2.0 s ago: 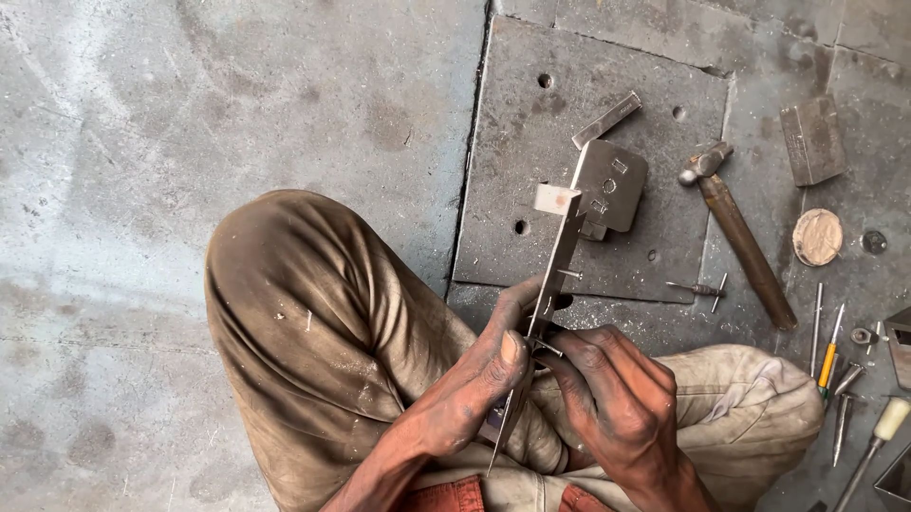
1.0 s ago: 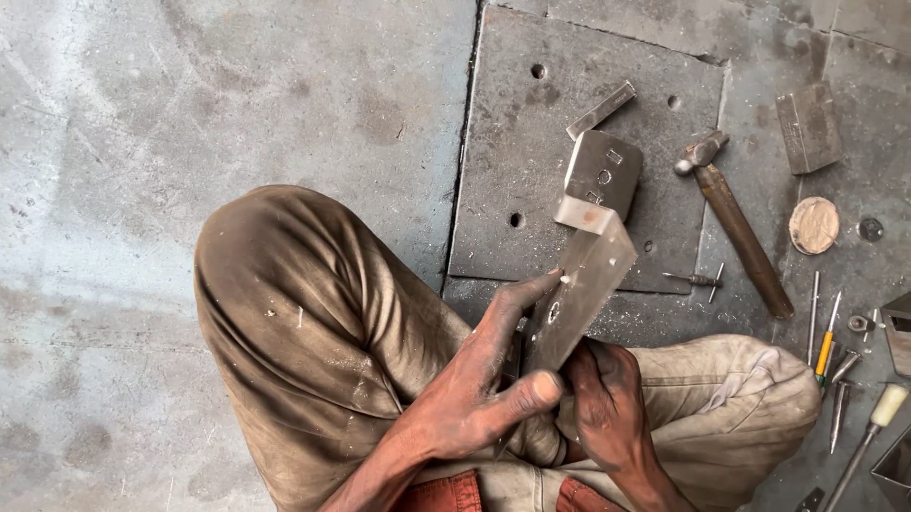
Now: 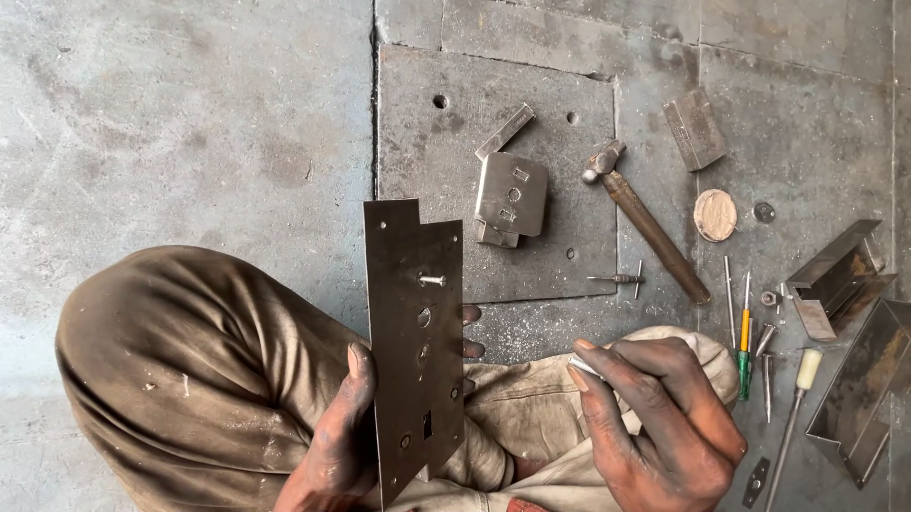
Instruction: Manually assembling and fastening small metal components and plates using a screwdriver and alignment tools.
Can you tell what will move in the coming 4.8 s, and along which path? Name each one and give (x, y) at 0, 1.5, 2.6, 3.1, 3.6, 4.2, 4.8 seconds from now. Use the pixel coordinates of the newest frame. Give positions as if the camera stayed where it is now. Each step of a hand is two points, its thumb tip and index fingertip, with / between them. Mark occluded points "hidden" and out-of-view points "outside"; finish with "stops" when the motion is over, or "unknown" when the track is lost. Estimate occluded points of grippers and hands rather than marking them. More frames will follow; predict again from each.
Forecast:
steel lock plate with holes: (416, 344) (440, 347) (456, 346) (452, 326) (509, 298) (652, 366) (726, 390)
small silver screw: (585, 368) (451, 365) (468, 365) hidden hidden hidden hidden
left hand: (350, 345)/(442, 312) (394, 366)/(460, 309) (415, 347)/(463, 321) (474, 344)/(487, 319) (521, 306)/(534, 288) (665, 435)/(669, 326) (771, 436)/(717, 354)
right hand: (576, 380)/(585, 345) (461, 367)/(462, 351) (488, 369)/(485, 362) (479, 363)/(479, 353) (550, 365)/(557, 346) (597, 420)/(615, 379) (690, 426)/(709, 416)

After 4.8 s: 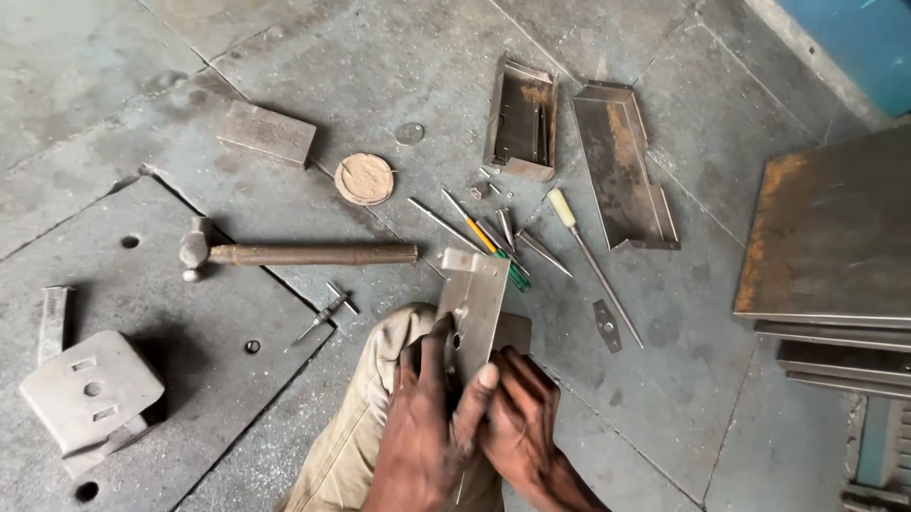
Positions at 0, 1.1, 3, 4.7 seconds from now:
steel lock plate with holes: (467, 341) (475, 342) (100, 472) hidden
left hand: (491, 370)/(441, 318) (498, 412)/(413, 302) outside/(114, 387) unknown
right hand: (478, 387)/(478, 370) (474, 404)/(479, 378) (490, 252)/(490, 233) (499, 160)/(506, 153)

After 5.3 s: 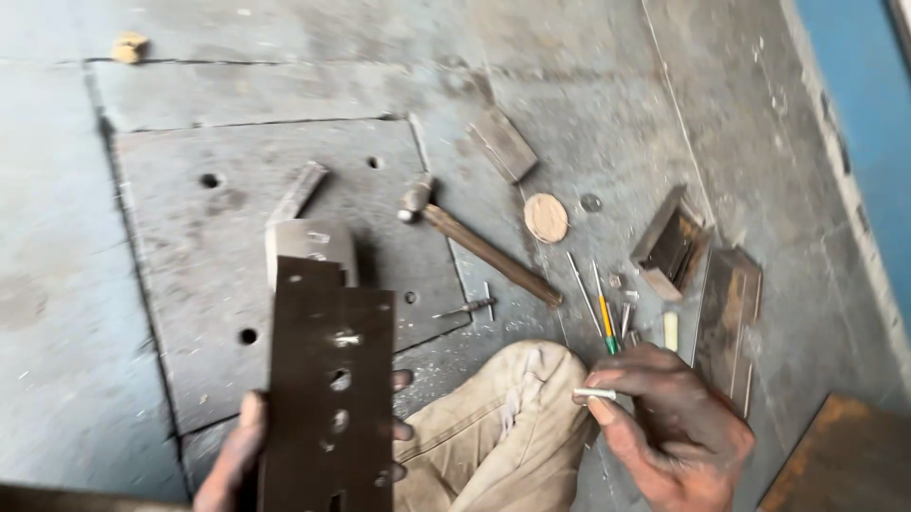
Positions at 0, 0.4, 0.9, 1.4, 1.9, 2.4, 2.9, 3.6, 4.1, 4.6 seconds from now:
steel lock plate with holes: (330, 405) (340, 445) (361, 440) (351, 454) (366, 450) (382, 427) (367, 428) (432, 411) stops
small silver screw: (594, 394) (582, 430) (371, 470) (371, 469) (389, 451) (400, 442) (389, 431) (397, 436) (393, 438) (391, 442)
left hand: (248, 394)/(355, 350) (261, 430)/(364, 381) (296, 443)/(388, 414) (298, 459)/(381, 404) (310, 464)/(385, 394) (327, 435)/(389, 405) (335, 443)/(373, 384) outside/(366, 371) outside/(392, 384) outside/(395, 381)
right hand: (599, 400)/(603, 380) (604, 439)/(609, 419) (393, 481)/(388, 461) (384, 479)/(381, 456) (402, 443)/(418, 447) (393, 463)/(417, 428) (400, 433)/(403, 414) (427, 439)/(427, 395) (449, 389)/(443, 367) (446, 384)/(441, 358)

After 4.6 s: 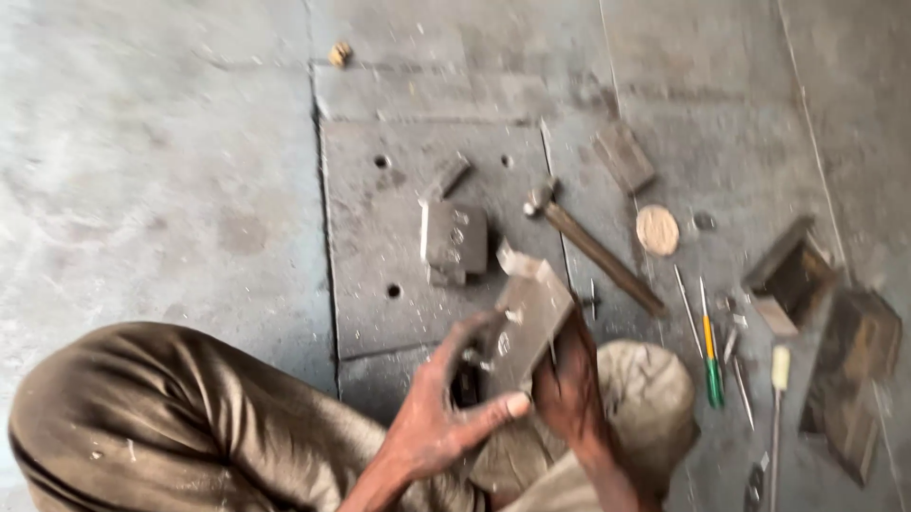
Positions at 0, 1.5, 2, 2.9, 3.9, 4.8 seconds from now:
steel lock plate with holes: (518, 346) (468, 362) (468, 315) (513, 301) (526, 306) (497, 318)
left hand: (529, 411)/(496, 315) (421, 324)/(472, 343) (466, 342)/(457, 290) (515, 324)/(518, 277) (507, 330)/(492, 305) (498, 311)/(484, 291)
right hand: (534, 333)/(530, 312) (489, 379)/(499, 361) (464, 413)/(473, 364) (480, 406)/(457, 357) (523, 410)/(478, 349) (486, 430)/(471, 316)

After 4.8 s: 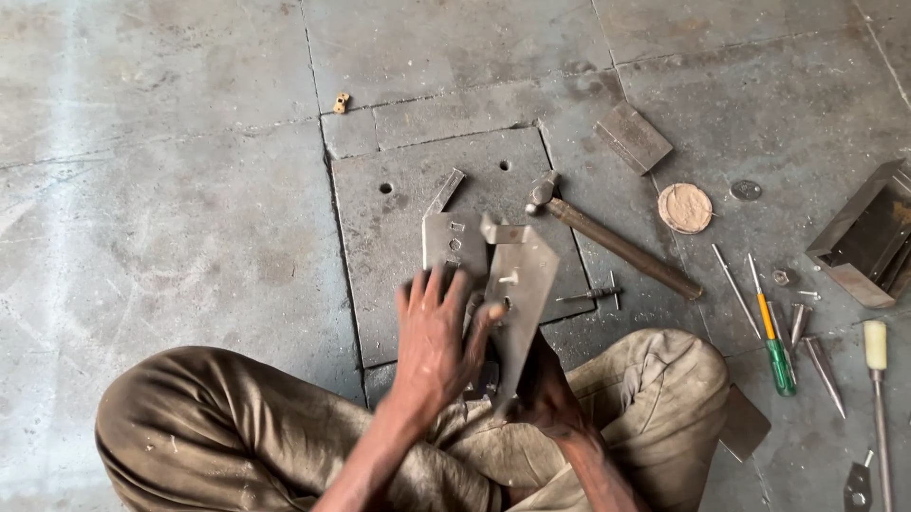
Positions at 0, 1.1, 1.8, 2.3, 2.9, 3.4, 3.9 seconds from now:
steel lock plate with holes: (512, 313) (487, 300) (455, 230) (456, 237) (457, 234) (473, 225) (461, 216)
left hand: (500, 304)/(491, 287) (469, 257)/(471, 258) (439, 181)/(427, 191) (433, 180)/(426, 198) (436, 176)/(441, 199) (445, 214)/(448, 209) (439, 226)/(433, 215)
right hand: (502, 420)/(506, 316) (494, 386)/(486, 294) (468, 283)/(461, 240) (474, 290)/(472, 252) (463, 306)/(456, 243) (504, 273)/(466, 247) (478, 270)/(457, 272)

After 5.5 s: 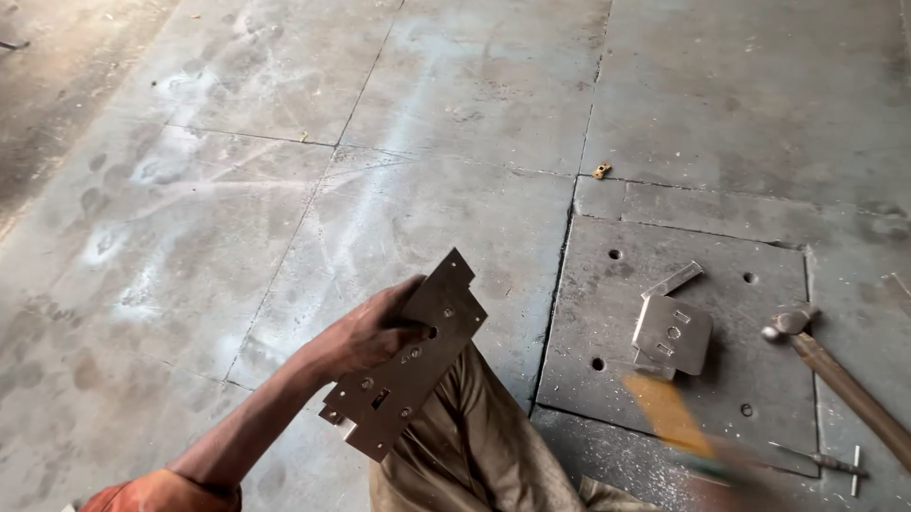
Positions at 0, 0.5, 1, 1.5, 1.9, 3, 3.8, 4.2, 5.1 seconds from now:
steel lock plate with holes: (410, 356) (405, 376) (408, 383) (408, 383) (427, 379) (433, 389) (424, 385) (422, 387) (419, 396)
green and yellow screwdriver: (672, 420) (545, 401) (542, 403) (540, 411) (553, 429) (553, 421) (547, 416) (544, 419) (551, 409)
left hand: (422, 333)/(425, 280) (416, 353)/(419, 297) (422, 361)/(443, 322) (420, 364)/(441, 327) (427, 383)/(443, 346) (437, 372)/(452, 343) (446, 355)/(457, 344) (444, 358)/(457, 340) (448, 378)/(452, 319)
right hand: (506, 511)/(504, 477) (582, 443)/(581, 414) (581, 452)/(575, 413) (583, 462)/(577, 428) (598, 457)/(580, 450) (586, 459)/(580, 437) (586, 463)/(574, 423) (590, 475)/(573, 430) (596, 445)/(578, 413)

